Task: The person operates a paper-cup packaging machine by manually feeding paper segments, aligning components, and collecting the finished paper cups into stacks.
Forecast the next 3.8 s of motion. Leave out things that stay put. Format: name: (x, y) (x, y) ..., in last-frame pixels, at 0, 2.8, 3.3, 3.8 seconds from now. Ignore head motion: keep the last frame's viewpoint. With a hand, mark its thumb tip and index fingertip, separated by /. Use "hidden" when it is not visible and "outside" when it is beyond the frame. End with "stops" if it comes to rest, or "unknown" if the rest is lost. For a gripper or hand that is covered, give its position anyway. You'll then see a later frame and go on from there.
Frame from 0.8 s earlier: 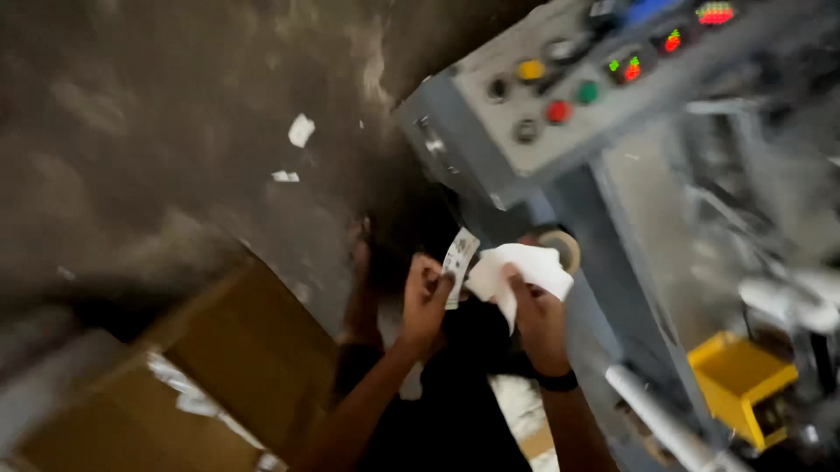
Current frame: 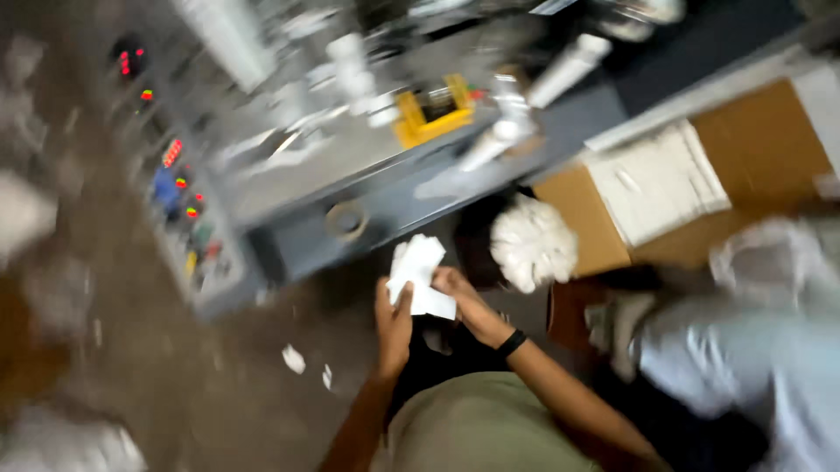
right hand: (441, 282)/(434, 275) (604, 202)/(601, 201) outside outside

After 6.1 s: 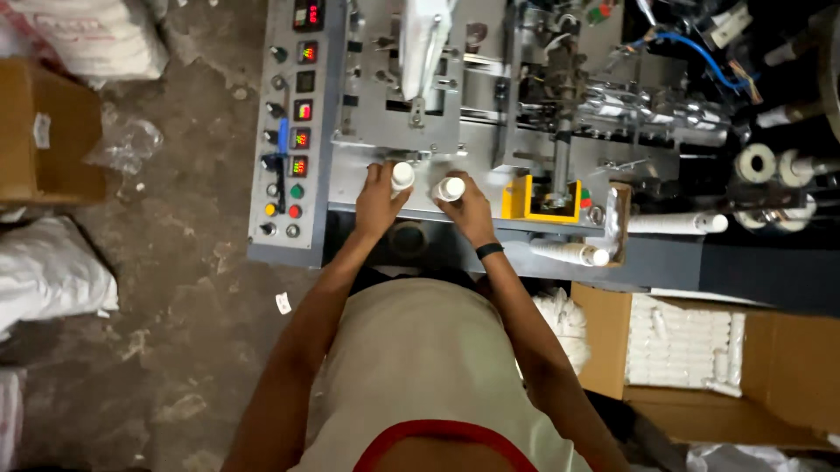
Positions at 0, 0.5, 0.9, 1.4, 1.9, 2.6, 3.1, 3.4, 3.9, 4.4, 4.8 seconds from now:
short stack of paper cups: (449, 190) (420, 179) (419, 176) (420, 192) stops
stack of white paper cups: (570, 253) (570, 253) (570, 253) (565, 262) (575, 263) (557, 284) (479, 234) (464, 219) (393, 257) (455, 230) (485, 193)
left hand: (409, 188)/(392, 164) (393, 195)/(380, 172) (391, 203)/(373, 185) (414, 278)/(415, 264) (424, 270)/(419, 255) (455, 266)/(454, 256) (450, 253)/(476, 260) (426, 259)/(443, 235) (397, 255)/(394, 226) (420, 235)/(436, 239) (416, 239)/(407, 231)
right hand: (435, 199)/(449, 176) (399, 192)/(417, 171) (406, 185)/(422, 163) (558, 251)/(578, 246) (595, 258)/(616, 261) (543, 317)/(548, 250) (533, 188)/(518, 178) (484, 194)/(492, 166) (437, 207)/(451, 175) (457, 224)/(462, 206) (463, 207)/(484, 186)

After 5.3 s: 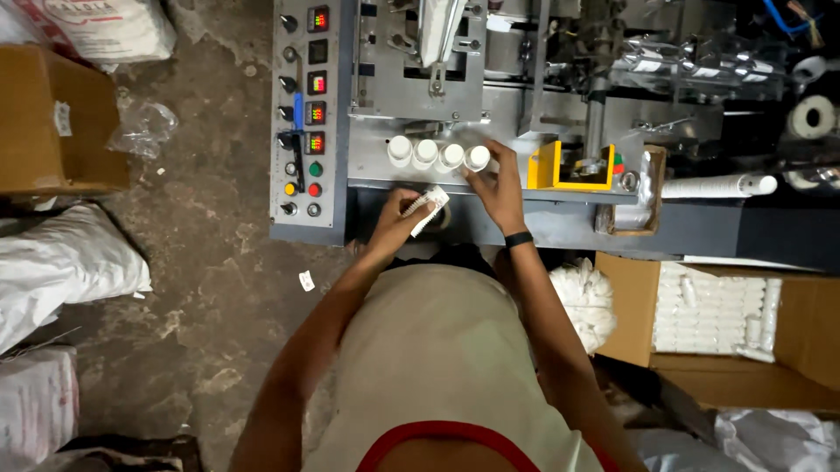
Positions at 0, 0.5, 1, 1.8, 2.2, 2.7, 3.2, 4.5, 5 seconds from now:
stack of white paper cups: (476, 159) (455, 161) stops
stack of white paper cups: (718, 186) (718, 186) (783, 199) (679, 202) (750, 244) (781, 286) (576, 206) (508, 231) (434, 229)
left hand: (432, 206)/(422, 200) (540, 266)/(538, 225) (535, 291)/(533, 270) (561, 281)/(551, 260) (590, 284)/(581, 267) (718, 282)/(712, 300) (558, 242)/(575, 215) (486, 263)/(494, 238) (445, 238)/(443, 209)
right hand: (465, 172)/(489, 143) (538, 246)/(536, 235) (808, 193)/(832, 196) (698, 198)/(707, 189) (831, 223)/(816, 204) outside (644, 183)/(629, 128) (552, 164)/(535, 161) (506, 176)/(526, 152)

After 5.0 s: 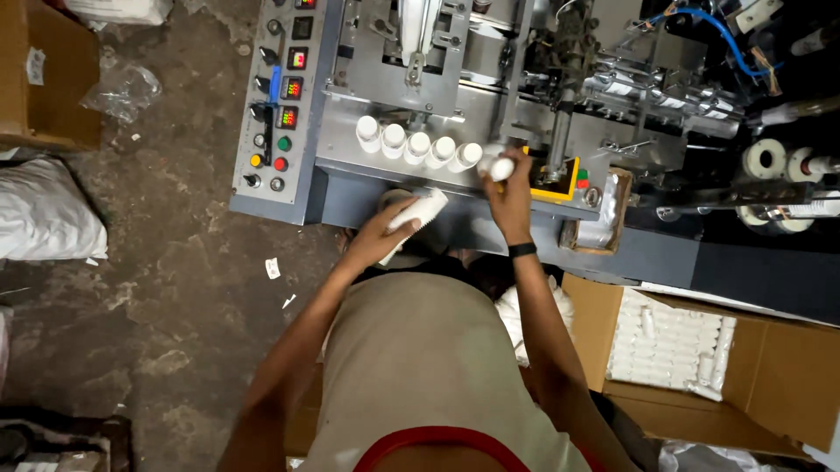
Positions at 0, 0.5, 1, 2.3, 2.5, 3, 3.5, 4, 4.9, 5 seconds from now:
stack of white paper cups: (412, 220) (418, 219) (472, 209) (517, 196) (488, 208) (471, 218) (460, 218) (444, 213) (486, 176) (484, 168)
short stack of paper cups: (497, 167) (490, 161) (492, 165) (492, 165) (492, 165) (492, 165) (492, 165) (494, 159) (490, 140) (490, 140)
left hand: (420, 227)/(421, 198) (421, 219)/(419, 195) (453, 197)/(467, 213) (437, 212)/(436, 203) (430, 212)/(434, 214) (471, 252)/(478, 203) (450, 246)/(465, 200) (441, 227)/(445, 188) (426, 205)/(420, 200) (428, 209)/(422, 203)
right hand: (489, 173)/(510, 151) (482, 168)/(499, 149) (505, 195)/(496, 184) (490, 205)/(502, 190) (485, 213)/(495, 197) (516, 205)/(525, 176) (518, 178)/(525, 169) (500, 176)/(507, 159) (477, 182)/(499, 160) (473, 177)/(494, 155)

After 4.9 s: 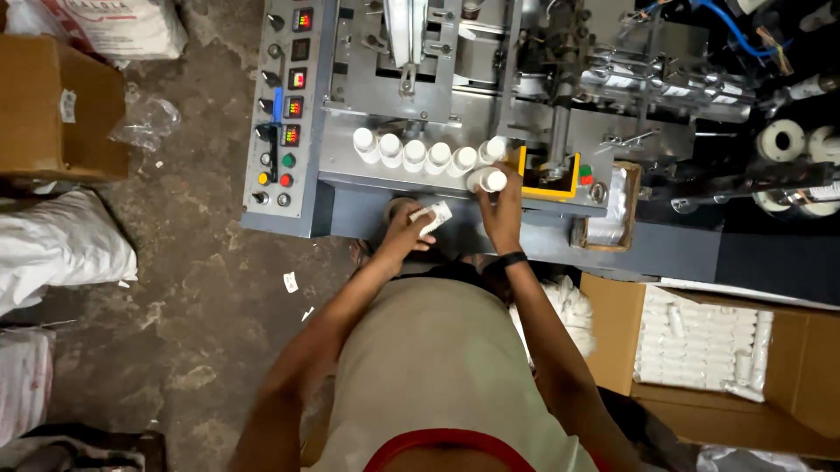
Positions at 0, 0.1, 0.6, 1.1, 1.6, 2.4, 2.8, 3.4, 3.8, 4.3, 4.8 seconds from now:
stack of white paper cups: (488, 181) (486, 174) (492, 161) (488, 170) stops
few nested paper cups: (432, 216) (435, 219) (441, 214) (496, 228) (522, 235) stops
clear plastic sleeve: hidden hidden hidden hidden (609, 223) (601, 231) (546, 213) (432, 196) (490, 199) (460, 211) (453, 211)
left hand: (429, 213)/(424, 208) (431, 216)/(427, 211) (437, 212)/(433, 210) (466, 225)/(468, 214) (448, 281)/(439, 276) (613, 215)/(608, 163) (504, 214)/(506, 216) (441, 210)/(436, 189) (430, 222)/(435, 214) (449, 202)/(442, 204) (461, 234)/(459, 231)
right hand: (478, 187)/(498, 164) (474, 182)/(492, 159) (482, 165)/(502, 149) (497, 231)/(493, 221) (568, 243)/(593, 234) (616, 231)/(629, 229) (585, 216)/(597, 218) (445, 227)/(448, 196) (559, 164)/(576, 161) (466, 227)/(463, 224) (474, 239)/(476, 230)

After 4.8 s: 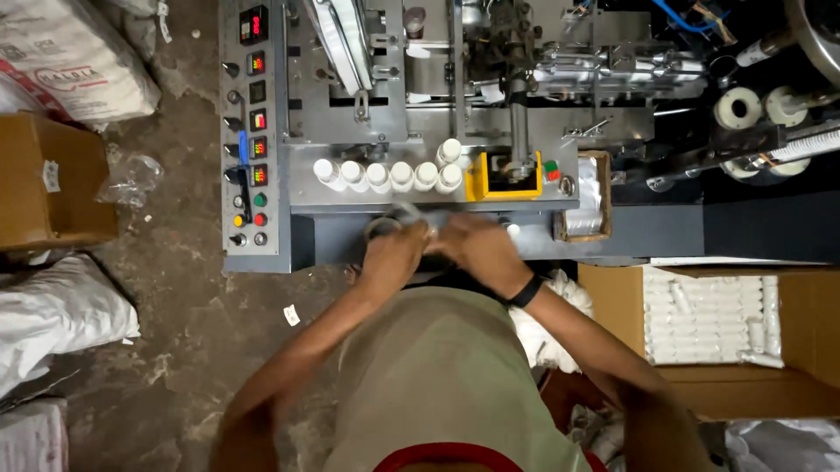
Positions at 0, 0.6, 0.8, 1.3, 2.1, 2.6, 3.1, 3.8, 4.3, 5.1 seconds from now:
stack of white paper cups: (449, 178) (447, 185) (446, 206) (441, 249) hidden hidden hidden hidden hidden hidden
short stack of paper cups: (425, 176) (425, 176) (425, 176) (425, 176) (425, 176) (425, 176) (425, 176) (425, 176) (425, 176) (430, 198)
clear plastic sleeve: (417, 223) (448, 176) (449, 198) (449, 230) hidden hidden hidden hidden hidden hidden
clear plastic sleeve: hidden hidden hidden hidden (615, 188) (617, 199) (623, 246) (416, 200) (386, 197) (432, 189)
left hand: (432, 244)/(430, 241) (434, 230)/(439, 207) (424, 243)/(430, 220) (439, 226)/(441, 201) (552, 272)/(549, 253) (566, 264)/(558, 241) (609, 243)/(610, 241) (329, 195)/(330, 190) (378, 219)/(374, 218) (416, 238)/(425, 212)
right hand: (442, 247)/(443, 238) (457, 205)/(463, 193) (441, 240)/(444, 233) (480, 196)/(485, 189) (622, 220)/(620, 210) (625, 212)/(626, 211) (602, 266)/(643, 205) (525, 209)/(524, 207) (421, 259)/(413, 248) (441, 209)/(443, 190)

